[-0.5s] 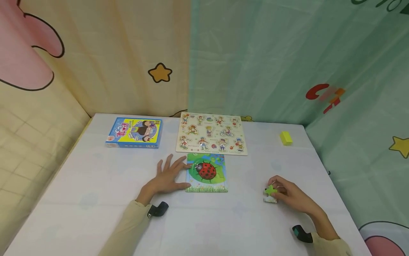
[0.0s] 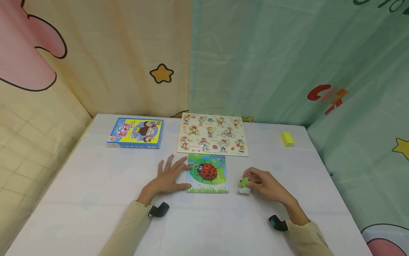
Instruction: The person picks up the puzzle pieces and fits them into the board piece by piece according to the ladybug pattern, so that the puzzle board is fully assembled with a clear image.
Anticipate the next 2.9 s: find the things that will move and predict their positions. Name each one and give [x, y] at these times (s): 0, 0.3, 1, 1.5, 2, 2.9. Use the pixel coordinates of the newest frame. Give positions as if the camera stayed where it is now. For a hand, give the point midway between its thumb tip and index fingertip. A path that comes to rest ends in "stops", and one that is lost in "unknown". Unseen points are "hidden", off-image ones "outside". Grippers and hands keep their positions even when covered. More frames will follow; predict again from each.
green and white jigsaw piece: [243, 186] [232, 183] [220, 180] stops
right hand: [244, 184] [232, 181] [218, 180] stops

